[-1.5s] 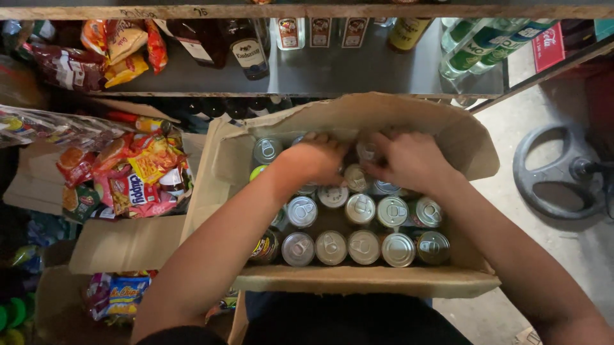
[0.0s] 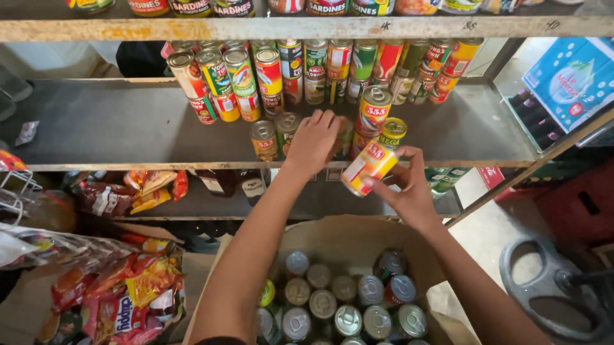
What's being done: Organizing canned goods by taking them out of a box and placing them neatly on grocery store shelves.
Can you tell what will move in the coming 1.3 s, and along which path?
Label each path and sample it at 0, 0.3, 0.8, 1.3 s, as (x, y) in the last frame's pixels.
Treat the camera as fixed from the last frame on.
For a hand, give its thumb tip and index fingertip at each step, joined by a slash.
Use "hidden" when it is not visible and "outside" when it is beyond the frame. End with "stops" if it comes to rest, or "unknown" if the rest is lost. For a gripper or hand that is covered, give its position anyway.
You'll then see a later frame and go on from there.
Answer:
yellow and red 555 can: (368, 168) (361, 158) (351, 134) (342, 137)
left hand: (334, 139)/(341, 115) (327, 129)/(332, 117) (353, 154)/(356, 107) (339, 152)/(352, 124)
right hand: (369, 183)/(395, 156) (355, 170)/(386, 146) (346, 153)/(364, 130) (357, 151)/(375, 143)

